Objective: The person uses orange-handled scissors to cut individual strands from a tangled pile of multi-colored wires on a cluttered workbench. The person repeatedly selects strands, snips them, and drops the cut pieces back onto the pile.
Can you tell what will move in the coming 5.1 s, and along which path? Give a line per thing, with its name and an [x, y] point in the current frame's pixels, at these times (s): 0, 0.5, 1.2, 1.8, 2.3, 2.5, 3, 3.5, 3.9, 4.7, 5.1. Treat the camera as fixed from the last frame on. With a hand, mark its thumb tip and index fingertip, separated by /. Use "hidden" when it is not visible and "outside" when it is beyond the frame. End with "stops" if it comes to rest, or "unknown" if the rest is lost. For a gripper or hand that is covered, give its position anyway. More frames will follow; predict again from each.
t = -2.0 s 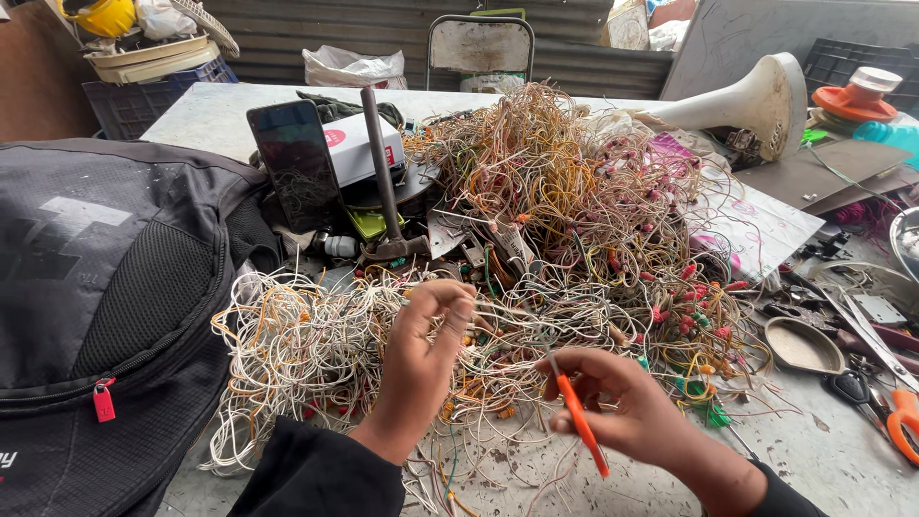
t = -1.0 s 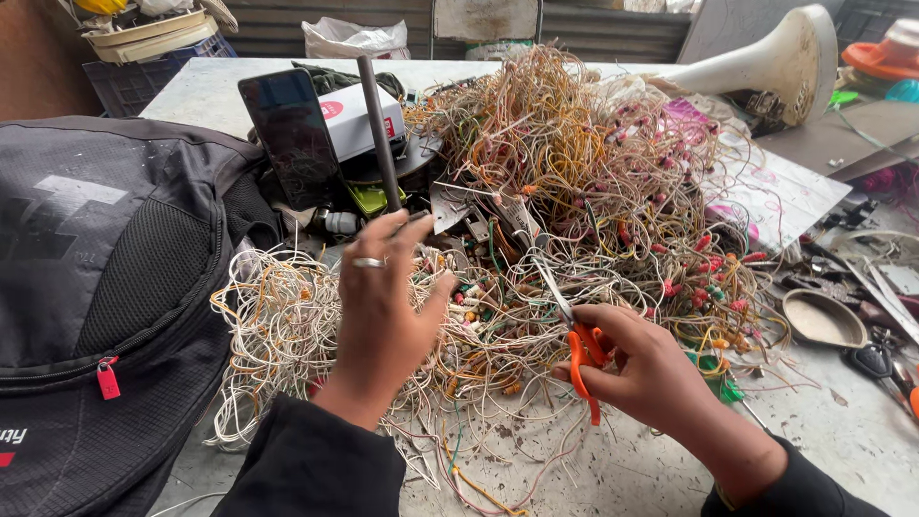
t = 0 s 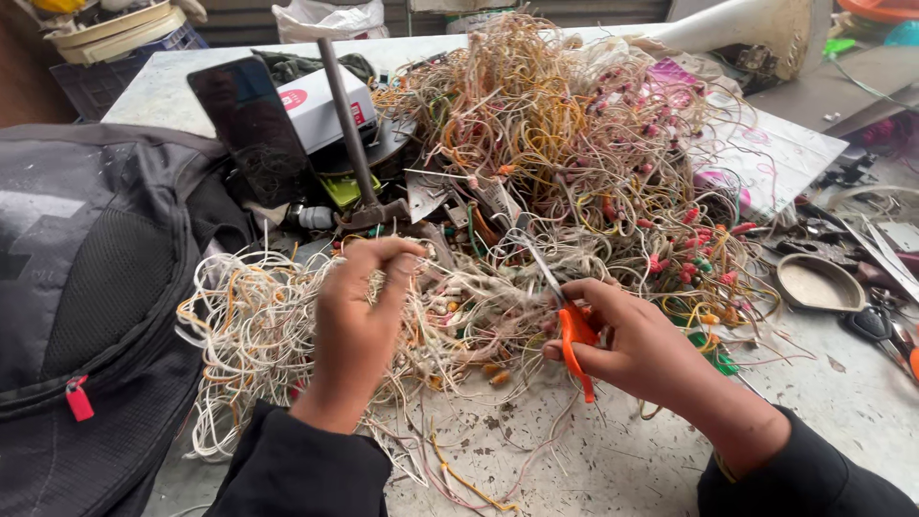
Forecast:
orange-handled scissors: [570, 320] [577, 320] [561, 341] [567, 346] [568, 367] [571, 350] [557, 338] [557, 343] stops
long white wire strand: hidden hidden hidden hidden [533, 332] [542, 317] [507, 287] [506, 296] [510, 307] [513, 287] [405, 258]
left hand: [413, 261]/[416, 255] [548, 349]/[546, 305] [514, 329]/[514, 319] [495, 334]/[500, 290] [546, 347]/[561, 340] [528, 326]/[544, 317] [492, 295]/[499, 282] [502, 307]/[489, 269] [511, 319]/[503, 270] [476, 282]/[467, 242] [314, 240]/[306, 221]
right hand: [552, 354]/[566, 292] [557, 338]/[558, 298] [548, 380]/[538, 321] [554, 384]/[538, 314] [558, 410]/[537, 340] [558, 390]/[537, 315] [551, 383]/[548, 312] [545, 387]/[547, 314] [541, 396]/[543, 321] [548, 381]/[548, 328] [553, 384]/[548, 324]

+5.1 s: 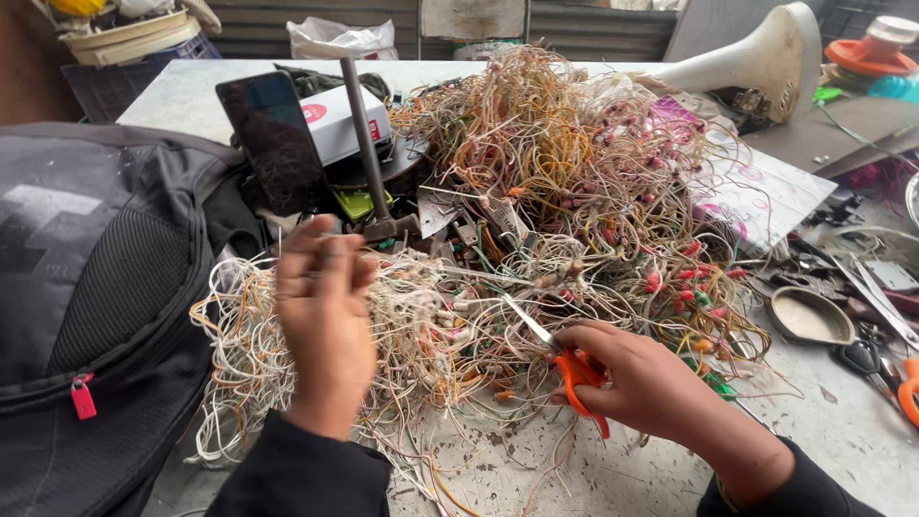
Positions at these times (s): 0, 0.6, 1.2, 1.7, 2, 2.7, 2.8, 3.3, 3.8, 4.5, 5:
orange-handled scissors: [567, 363] [562, 373] [550, 413] [564, 411] [591, 384] [599, 385] [597, 375] [594, 365] [588, 367] [571, 387] [568, 393]
tangled bundle of white wires: [287, 345] [287, 345] [287, 345] [319, 322] [300, 332] stops
long white wire strand: [424, 267] [324, 265] hidden hidden hidden hidden hidden hidden hidden hidden hidden
left hand: [338, 244]/[330, 225] [203, 218]/[189, 202] [449, 350]/[441, 270] [384, 300]/[405, 268] [456, 313]/[464, 285] [504, 367]/[503, 358] [507, 369]/[501, 359] [505, 372]/[503, 354] [508, 359]/[496, 310] [494, 319]/[487, 317] [487, 313]/[479, 315]
right hand: [560, 399]/[555, 340] [559, 405]/[548, 348] [565, 435]/[557, 408] [575, 449]/[542, 395] [589, 423]/[570, 359] [590, 426]/[572, 371] [585, 409]/[573, 355] [577, 397]/[567, 341] [571, 402]/[563, 340] [567, 429]/[542, 371] [577, 437]/[543, 392]

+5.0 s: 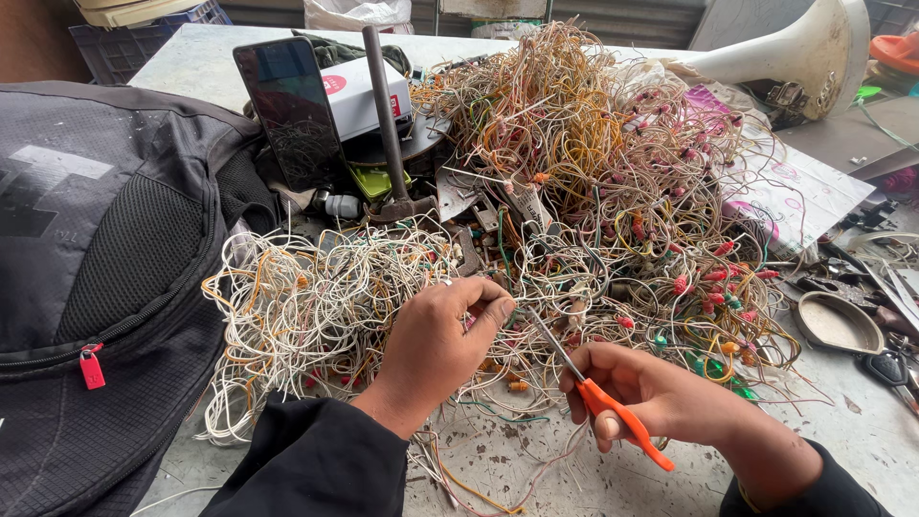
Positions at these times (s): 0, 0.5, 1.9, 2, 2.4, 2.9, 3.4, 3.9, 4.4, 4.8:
orange-handled scissors: [590, 391] [585, 388] [575, 387] [576, 386] [578, 385] [607, 329] [623, 324] [618, 327] [598, 350] [592, 359]
thin white wire strand: [523, 302] [543, 330] [542, 329] [542, 328] [543, 329] hidden hidden hidden hidden hidden
left hand: [511, 304]/[502, 306] [533, 340]/[524, 333] [532, 339]/[519, 332] [533, 338]/[524, 331] [534, 336]/[522, 331] [471, 273]/[466, 266] [526, 361]/[527, 306] [452, 265]/[455, 257] [511, 317]/[536, 305] [497, 324]/[524, 301]
right hand: [600, 436]/[562, 387] [588, 422]/[554, 384] [586, 407]/[548, 388] [596, 404]/[547, 390] [594, 404]/[548, 391] [594, 337]/[580, 328] [603, 342]/[598, 309] [600, 344]/[592, 310] [577, 374]/[563, 333] [571, 383]/[561, 340]

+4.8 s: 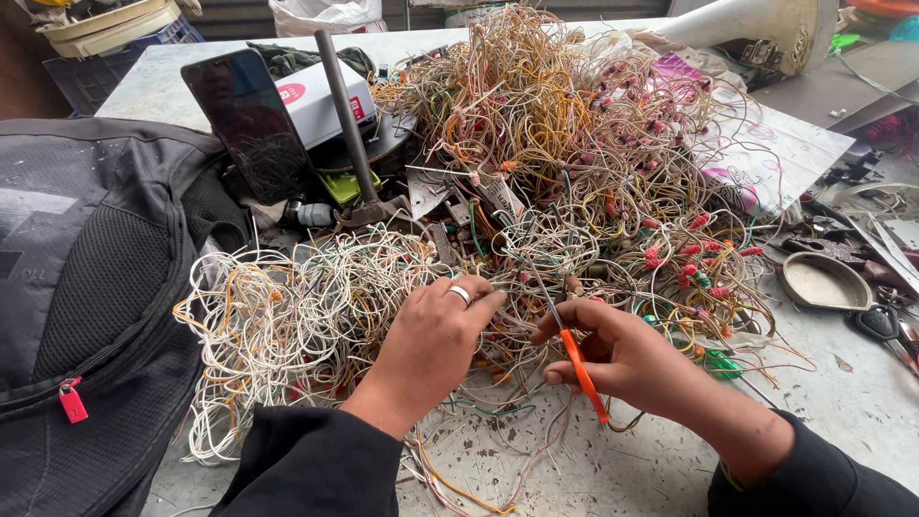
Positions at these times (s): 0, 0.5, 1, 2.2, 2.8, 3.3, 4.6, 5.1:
orange-handled scissors: [570, 345] [568, 348] [564, 396] [559, 379] [561, 362] [560, 364] [555, 381] [558, 384]
wire strand with pink connector: hidden [498, 304] [497, 289] [512, 305] [507, 309] [514, 320] [517, 318] [526, 322]
left hand: [471, 319]/[497, 293] [486, 312]/[487, 295] [479, 292]/[485, 285] [502, 319]/[504, 301] [506, 327]/[508, 289] [521, 338]/[516, 289] [520, 333]/[516, 320] [526, 337]/[523, 324]
right hand: [550, 371]/[540, 329] [552, 384]/[535, 334] [549, 457]/[539, 389] [529, 439]/[543, 368] [539, 415]/[563, 339] [536, 410]/[565, 339] [531, 431]/[543, 342] [527, 430]/[545, 361]

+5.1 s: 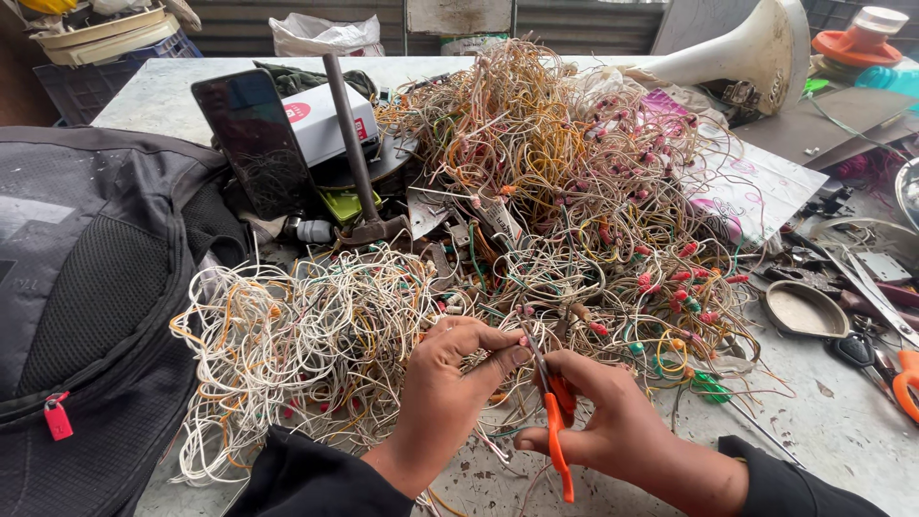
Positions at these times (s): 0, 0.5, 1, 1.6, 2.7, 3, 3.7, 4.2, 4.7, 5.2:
wire strand with pink connector: [524, 342] [524, 341] [531, 355] [526, 345] [533, 357] [531, 359] [531, 357] [524, 343] [532, 367] [536, 365]
left hand: [524, 357]/[520, 344] [523, 355]/[519, 342] [531, 369]/[526, 356] [524, 357]/[521, 345] [536, 377]/[531, 356] [538, 378]/[528, 360] [503, 332]/[522, 335] [510, 353]/[523, 341] [521, 370]/[532, 361] [520, 377]/[535, 357]
right hand: [522, 450]/[540, 380] [545, 439]/[531, 398] [539, 457]/[533, 406] [530, 453]/[543, 417] [525, 470]/[550, 407] [524, 454]/[553, 402] [525, 461]/[559, 418] [526, 458]/[556, 381] [530, 458]/[557, 374] [520, 459]/[550, 379]

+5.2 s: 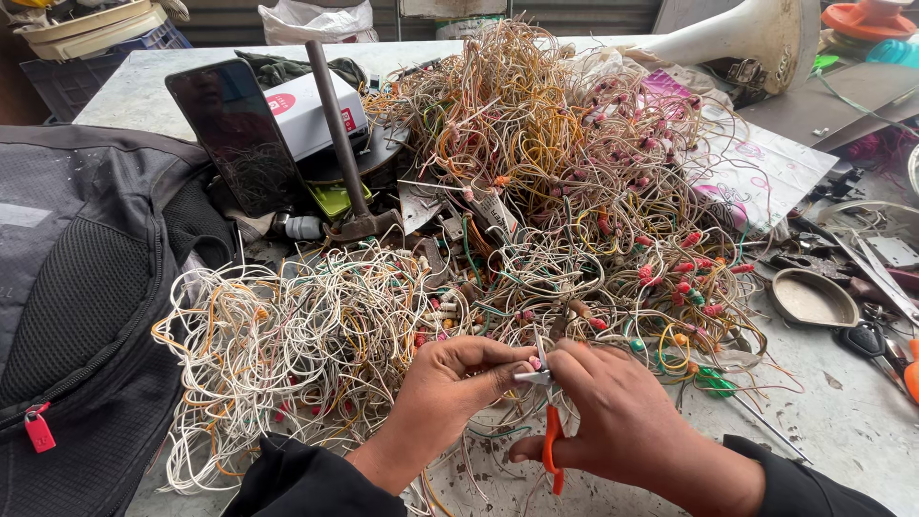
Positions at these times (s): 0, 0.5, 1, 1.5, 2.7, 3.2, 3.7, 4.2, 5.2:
orange-handled scissors: [551, 402] [555, 387] [557, 421] [562, 427] [559, 416] [562, 401] [601, 365] [572, 382] [573, 391]
wire strand with pink connector: [533, 362] [528, 356] [491, 318] [501, 325] [529, 350] [510, 339] hidden hidden hidden
left hand: [517, 374]/[532, 353] [519, 361]/[529, 342] [476, 328]/[484, 308] [485, 336]/[494, 317] [518, 371]/[521, 355] [507, 349]/[503, 337] [474, 312]/[484, 286] [509, 330]/[515, 313] [534, 374]/[541, 352]
right hand: [517, 458]/[547, 376] [523, 422]/[552, 387] [536, 481]/[550, 439] [571, 485]/[555, 461] [543, 455]/[540, 428] [531, 442]/[556, 422] [566, 395]/[571, 374] [546, 418]/[548, 392] [528, 438]/[565, 348]

